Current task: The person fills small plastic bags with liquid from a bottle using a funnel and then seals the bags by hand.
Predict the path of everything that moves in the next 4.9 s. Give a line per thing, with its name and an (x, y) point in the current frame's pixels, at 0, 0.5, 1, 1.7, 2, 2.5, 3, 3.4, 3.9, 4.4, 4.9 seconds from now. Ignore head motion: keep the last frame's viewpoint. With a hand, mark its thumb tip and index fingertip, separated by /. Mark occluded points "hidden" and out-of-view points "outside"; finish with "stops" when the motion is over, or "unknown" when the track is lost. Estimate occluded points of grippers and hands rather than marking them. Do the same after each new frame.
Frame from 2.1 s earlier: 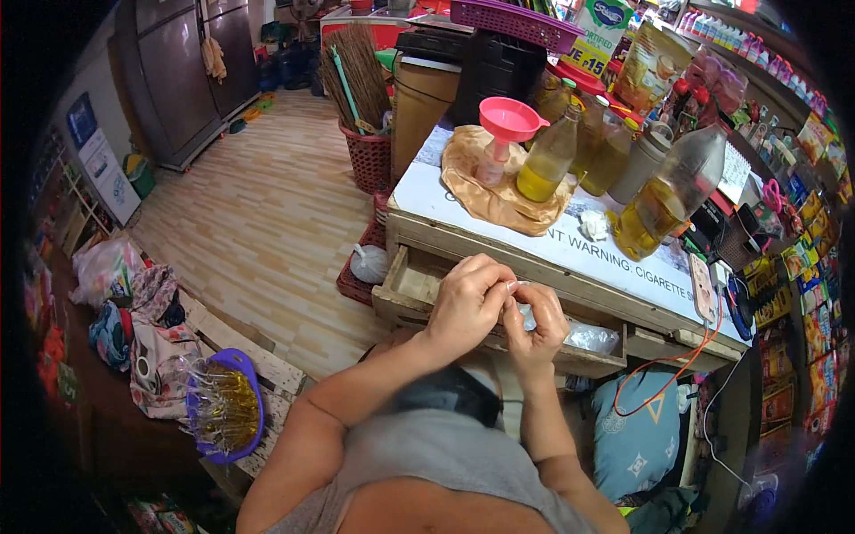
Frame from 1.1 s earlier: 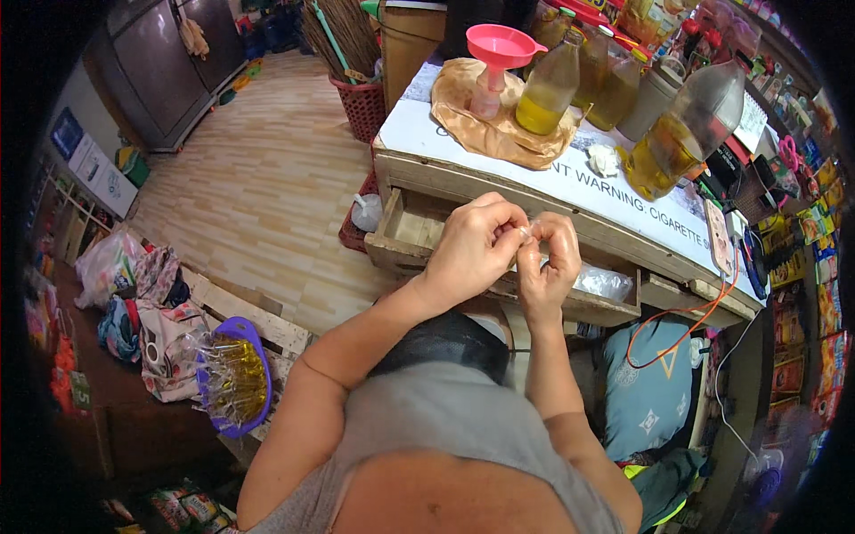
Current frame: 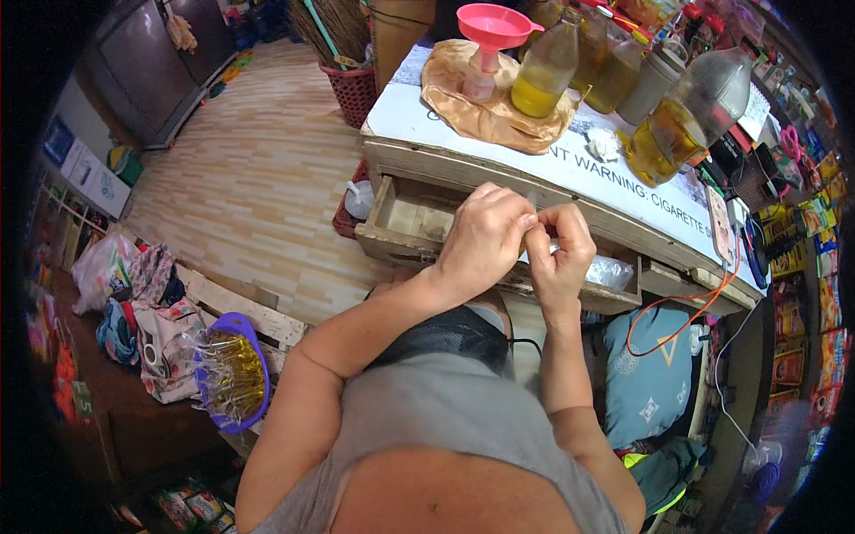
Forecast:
small plastic bag of yellow oil: (525, 240) (520, 241) (526, 231) (536, 230) (543, 228) (455, 280) (391, 331) (360, 349) (259, 328) hidden hidden
left hand: (527, 217)/(523, 216) (529, 205)/(525, 208) (523, 203)/(520, 204) (533, 219)/(531, 217) (535, 229)/(535, 234) (495, 246)/(499, 259) (437, 310)/(440, 319) (395, 318)/(405, 326) (238, 308)/(244, 306) (226, 400)/(227, 403) (239, 391)/(218, 396)
right hand: (538, 222)/(543, 222) (530, 223)/(536, 226) (541, 222)/(536, 227) (553, 211)/(545, 219) (572, 204)/(565, 213) (541, 209)/(535, 223) (463, 279)/(475, 290) (419, 288)/(433, 291) (443, 264)/(438, 233) (464, 276)/(461, 269) (534, 194)/(537, 176)

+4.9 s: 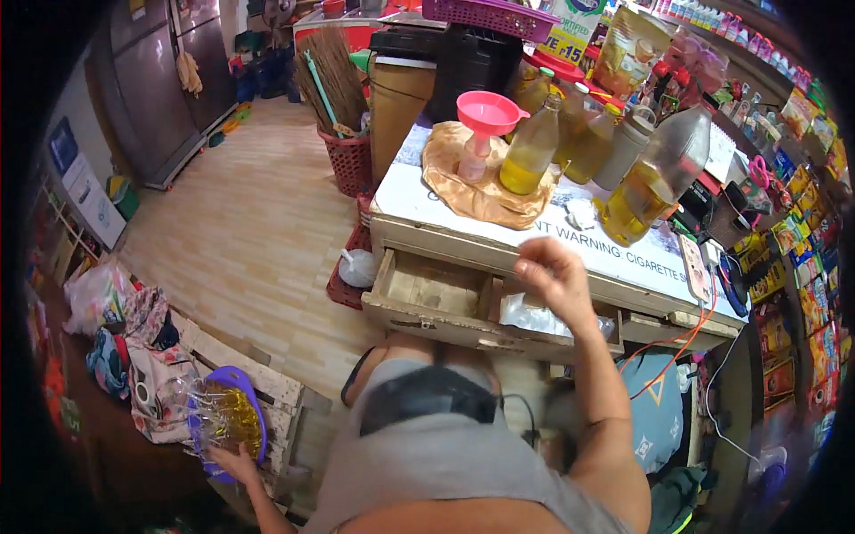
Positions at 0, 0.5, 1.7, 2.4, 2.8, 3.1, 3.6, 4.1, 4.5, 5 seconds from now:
uncapped glass bottle of yellow oil: (530, 148) (531, 150) (552, 133) (556, 127) stops
left hand: (231, 441)/(209, 443) (252, 281)/(218, 249) (482, 120)/(474, 112) stops
right hand: (521, 265)/(524, 248) (512, 167)/(560, 124) (574, 151)/(553, 108) (584, 135)/(551, 98) (580, 135)/(549, 98) (584, 134)/(550, 99) stops

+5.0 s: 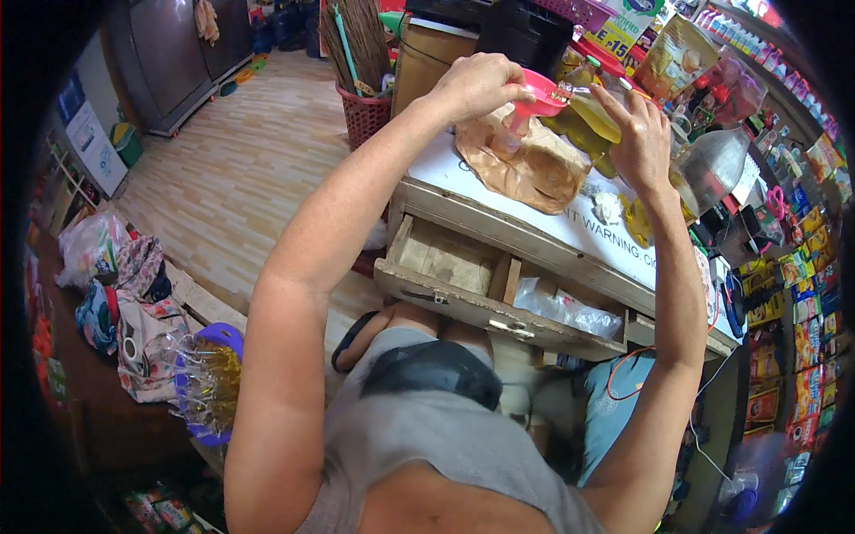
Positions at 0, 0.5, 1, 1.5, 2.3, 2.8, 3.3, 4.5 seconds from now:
uncapped glass bottle of yellow oil: (597, 115) (599, 116) (599, 116) (598, 116) (597, 116) (597, 117) (593, 121) (569, 136)
left hand: (530, 98)/(513, 88) (531, 99)/(514, 90) (531, 99)/(512, 89) (531, 99)/(514, 88) (534, 98)/(517, 89) (534, 99)/(517, 88) (533, 98)/(518, 87) (492, 175)/(496, 137)
right hand: (628, 129)/(596, 87) (627, 134)/(596, 87) (628, 134)/(596, 87) (630, 133)/(595, 86) (629, 130)/(596, 86) (628, 134)/(596, 88) (611, 147)/(602, 93) (634, 210)/(637, 198)

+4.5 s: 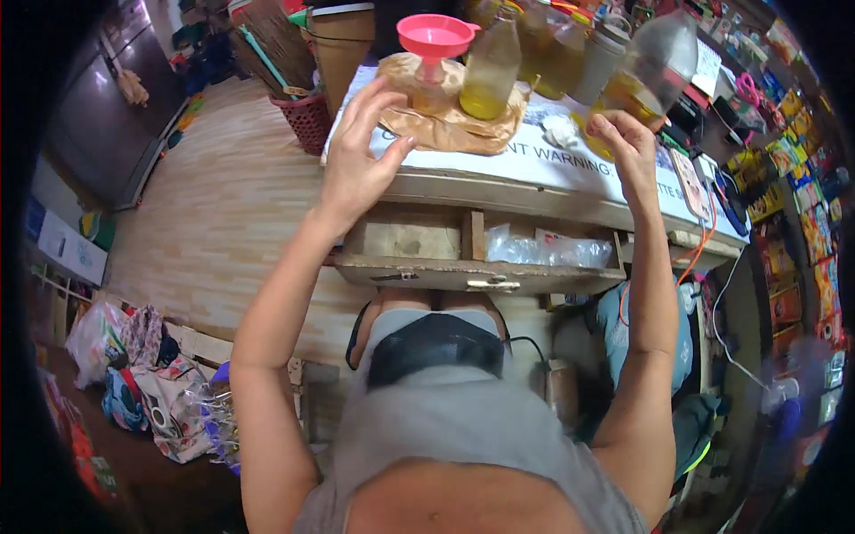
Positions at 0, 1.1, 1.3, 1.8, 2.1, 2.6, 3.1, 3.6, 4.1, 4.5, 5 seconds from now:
empty clear plastic bag: hidden hidden hidden (521, 226) (519, 226) (552, 223) (565, 223) (462, 218) (437, 181) (417, 187) (414, 191)
left hand: (414, 136)/(404, 97) (475, 245)/(479, 235) (483, 248)/(489, 233) (514, 230)/(515, 217) (516, 230)/(508, 223) (524, 227)/(524, 217) (503, 223)/(502, 219) (411, 235)/(393, 184) (423, 213)/(414, 189) (419, 204)/(408, 180) (424, 203)/(414, 181)
right hand: (588, 126)/(589, 113) (505, 241)/(498, 232) (514, 237)/(507, 233) (525, 224)/(529, 222) (518, 223)/(524, 224) (570, 201)/(577, 209) (624, 203)/(624, 214) (510, 191)/(513, 186) (461, 174)/(464, 158) (435, 178)/(437, 170) (427, 195)/(431, 189)

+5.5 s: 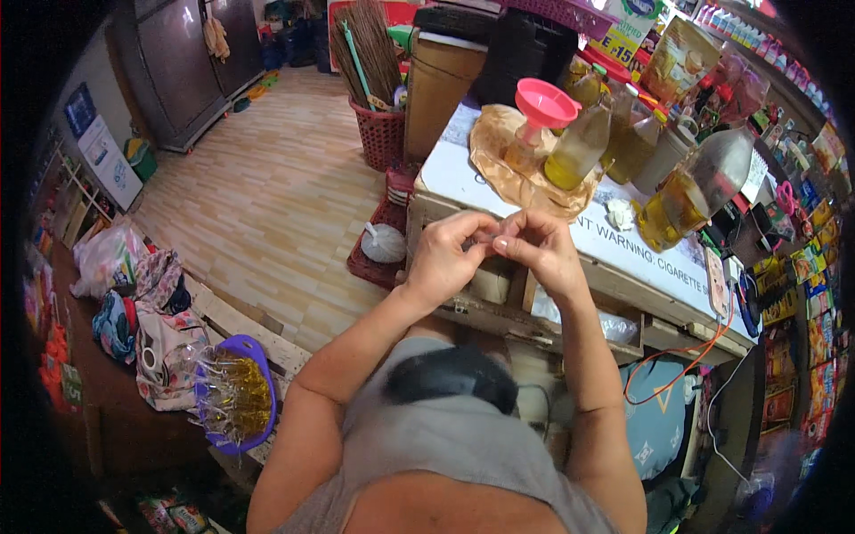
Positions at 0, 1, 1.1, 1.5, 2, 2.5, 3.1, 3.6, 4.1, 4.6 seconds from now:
pink funnel: (545, 105) (545, 105) (545, 105) (545, 106) (554, 99) (572, 127) (555, 169) (530, 183) (555, 174) (554, 187)
empty clear plastic bag: (492, 242) (477, 234) (481, 230) (470, 213) (471, 211) (475, 210) (485, 211) (474, 220) (480, 223) (481, 229)
left hand: (489, 242)/(492, 225) (472, 238)/(476, 230) (468, 237)/(471, 225) (478, 222)/(472, 201) (480, 216)/(476, 197) (484, 217)/(477, 193) (489, 223)/(486, 200) (490, 230)/(488, 210) (483, 233)/(480, 212) (482, 229)/(480, 222)
right hand: (497, 241)/(504, 236) (480, 234)/(493, 243) (495, 219)/(510, 227) (564, 136)/(572, 112) (567, 128)/(569, 114) (588, 162)/(598, 152) (568, 210)/(581, 196) (554, 219)/(569, 202) (572, 214)/(589, 201) (569, 229)/(584, 216)

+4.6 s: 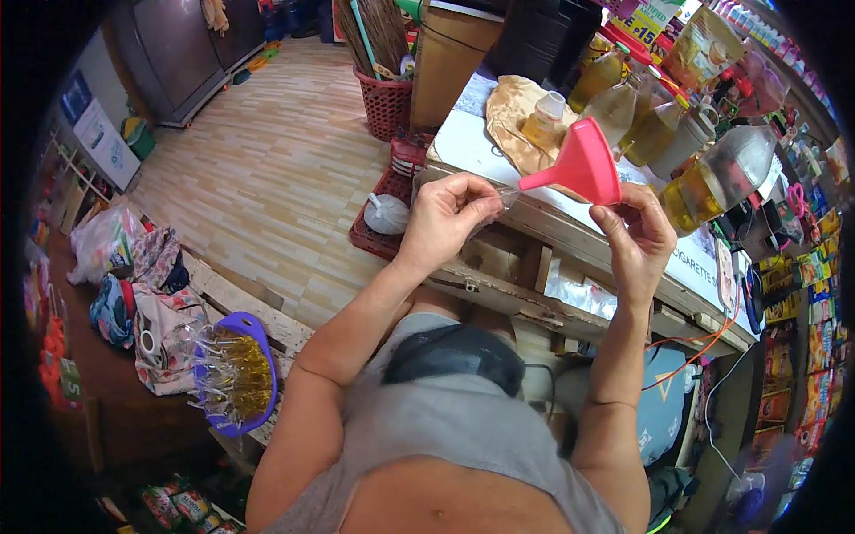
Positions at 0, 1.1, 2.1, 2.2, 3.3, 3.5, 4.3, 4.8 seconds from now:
pink funnel: (580, 166) (581, 173) (592, 183) (591, 184) (584, 186) (582, 185) (572, 189) (571, 186)
empty clear plastic bag: (497, 204) (500, 215) (504, 219) (504, 217) (481, 222) (491, 222) (486, 223) (483, 221)
left hand: (498, 204)/(496, 197) (497, 213)/(495, 190) (492, 233)/(496, 199) (494, 232)/(496, 199) (474, 213)/(480, 184) (479, 220)/(478, 185) (483, 232)/(480, 202) (482, 237)/(478, 201)
right hand: (592, 211)/(608, 198) (594, 219)/(607, 205) (605, 228)/(618, 213) (606, 229)/(618, 213) (599, 232)/(613, 214) (598, 232)/(611, 214) (591, 234)/(605, 216) (589, 229)/(604, 213)

